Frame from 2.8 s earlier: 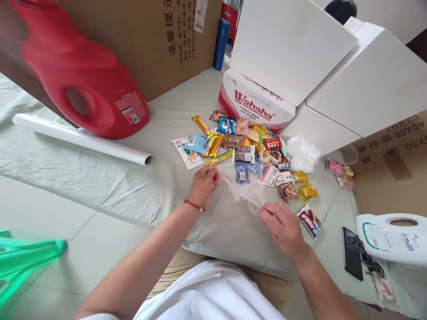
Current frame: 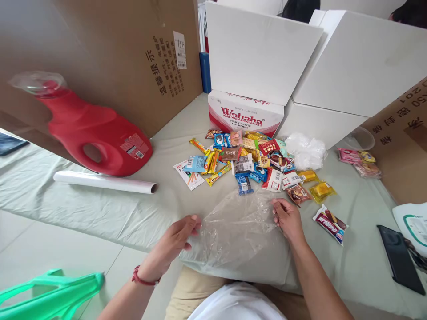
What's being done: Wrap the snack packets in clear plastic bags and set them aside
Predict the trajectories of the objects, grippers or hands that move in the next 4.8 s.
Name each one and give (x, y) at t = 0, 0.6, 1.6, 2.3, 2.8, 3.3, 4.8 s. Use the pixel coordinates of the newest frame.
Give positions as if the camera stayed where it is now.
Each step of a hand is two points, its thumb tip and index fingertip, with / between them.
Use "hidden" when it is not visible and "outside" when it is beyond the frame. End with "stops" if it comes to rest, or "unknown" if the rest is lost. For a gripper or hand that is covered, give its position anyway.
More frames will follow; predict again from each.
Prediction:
clear plastic sheet: (237, 229) (280, 239) (252, 209) (257, 195) (246, 194) (258, 218) (259, 236)
left hand: (202, 216)/(202, 223) (274, 226)/(266, 240) (217, 200)/(215, 205) (218, 198)/(216, 202) (218, 195)/(215, 197) (222, 186)/(218, 186) (277, 199)/(267, 205)
right hand: (273, 199)/(271, 203) (278, 199)/(277, 209) (281, 206)/(278, 212) (304, 186)/(300, 188) (250, 178)/(250, 181) (244, 254)/(237, 255) (233, 264)/(230, 267)

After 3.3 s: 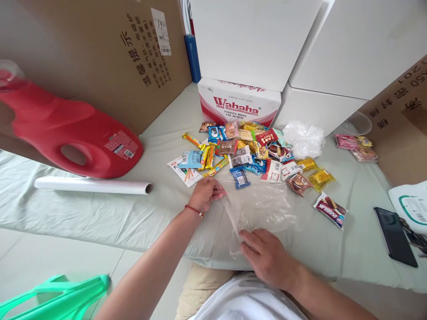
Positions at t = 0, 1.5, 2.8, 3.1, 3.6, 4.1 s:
clear plastic sheet: (260, 212) (264, 229) (277, 236) (281, 238) (258, 216) (244, 218)
left hand: (221, 182)/(216, 182) (278, 190)/(268, 197) (262, 201)/(261, 198) (283, 213)/(287, 201) (229, 171)/(228, 175) (220, 170)/(219, 173)
right hand: (248, 248)/(241, 250) (237, 258)/(235, 262) (254, 270)/(252, 275) (256, 270)/(255, 274) (251, 248)/(245, 250) (228, 255)/(223, 254)

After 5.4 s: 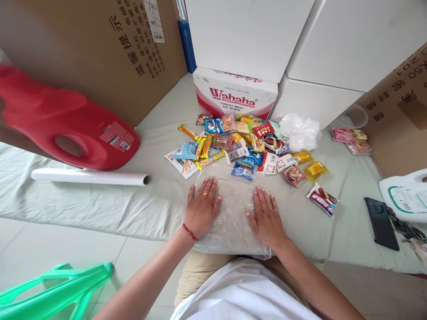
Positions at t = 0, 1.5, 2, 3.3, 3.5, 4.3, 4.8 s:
pink snack packet: (229, 123) (250, 167) (239, 201) (258, 201) (261, 206) (244, 210) (238, 203)
left hand: (219, 197)/(218, 181) (218, 214)/(220, 188) (219, 217)/(222, 189) (211, 213)/(214, 188) (207, 197)/(209, 184) (223, 196)/(228, 182) (223, 193)/(228, 181)
right hand: (250, 212)/(255, 191) (256, 163)/(263, 166) (240, 223)/(235, 209) (263, 208)/(259, 196) (267, 214)/(264, 201) (250, 215)/(244, 202) (250, 208)/(243, 195)

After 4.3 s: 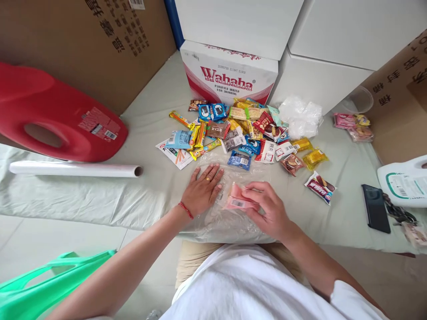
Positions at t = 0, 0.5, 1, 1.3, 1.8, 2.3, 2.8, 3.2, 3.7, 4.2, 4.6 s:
clear plastic sheet: (230, 206) (230, 206) (230, 206) (230, 206) (230, 206) (230, 206) (233, 208) (230, 205) (224, 197) (234, 192) (235, 192)
pink snack packet: (240, 199) (235, 192) (234, 192) (234, 192) (234, 192) hidden hidden hidden hidden hidden hidden
brown snack packet with red ends: (218, 130) (218, 130) (214, 129) (227, 124) (256, 172) (229, 188) (233, 190) stops
left hand: (220, 186)/(225, 171) (220, 183)/(224, 171) (219, 183)/(224, 171) (219, 183)/(224, 171) (219, 182)/(224, 170) (217, 182)/(221, 167) (204, 231)/(216, 211) (193, 195)/(198, 185) (179, 201)/(192, 188) (208, 213)/(216, 197) (208, 211)/(226, 202)
right hand: (247, 204)/(240, 192) (247, 197)/(240, 184) (217, 131)/(217, 121) (230, 132)/(232, 127) (255, 176)/(250, 166) (224, 202)/(220, 180) (260, 242)/(255, 229) (261, 227)/(253, 227) (251, 181)/(250, 185) stops

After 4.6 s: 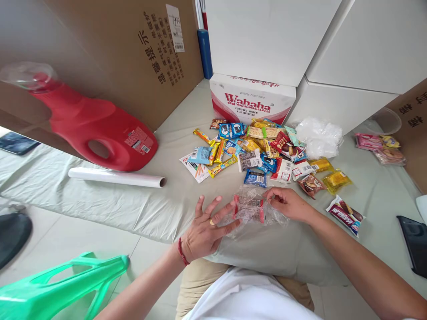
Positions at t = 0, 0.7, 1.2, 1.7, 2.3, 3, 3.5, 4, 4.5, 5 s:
clear plastic sheet: (252, 212) (254, 211) (252, 211) (253, 207) (247, 205) (260, 201) (250, 193) (254, 193) (259, 202) (257, 203)
left hand: (223, 228)/(242, 220) (221, 220)/(234, 214) (225, 218)/(231, 215) (219, 201)/(220, 211) (215, 198)/(214, 204) (238, 185)/(235, 180) (228, 177)/(222, 179) (254, 171)/(245, 170) (248, 192)/(243, 182) (234, 206)/(226, 210)
right hand: (268, 202)/(268, 203) (270, 201)/(269, 203) (269, 201)/(270, 203) (271, 201)/(272, 204) (269, 203)/(259, 198) (240, 221)/(235, 201) (243, 222)/(235, 203) (242, 223)/(235, 204) stops

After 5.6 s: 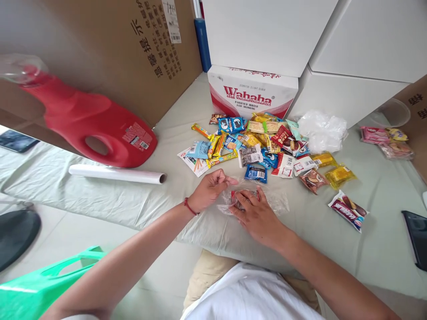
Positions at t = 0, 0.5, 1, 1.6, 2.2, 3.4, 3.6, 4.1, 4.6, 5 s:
clear plastic sheet: (254, 196) (252, 196) (256, 200) (255, 200) (257, 198) (254, 202) (254, 201) (267, 197) (263, 198) (259, 196)
left hand: (235, 183)/(220, 185) (237, 181)/(241, 179) (226, 193)/(238, 197) (230, 202)/(239, 208) (230, 204)/(241, 205) (243, 214)/(248, 213) (246, 213)/(249, 203) (254, 207)/(255, 198) (254, 207)/(255, 202) (247, 215)/(260, 210)
right hand: (239, 216)/(229, 208) (238, 218)/(228, 203) (235, 222)/(227, 203) (248, 216)/(234, 204) (244, 214)/(231, 203) (266, 208)/(262, 203) (267, 200)/(263, 187) (291, 199)/(288, 198) (274, 188)/(273, 188) (285, 183)/(282, 184)

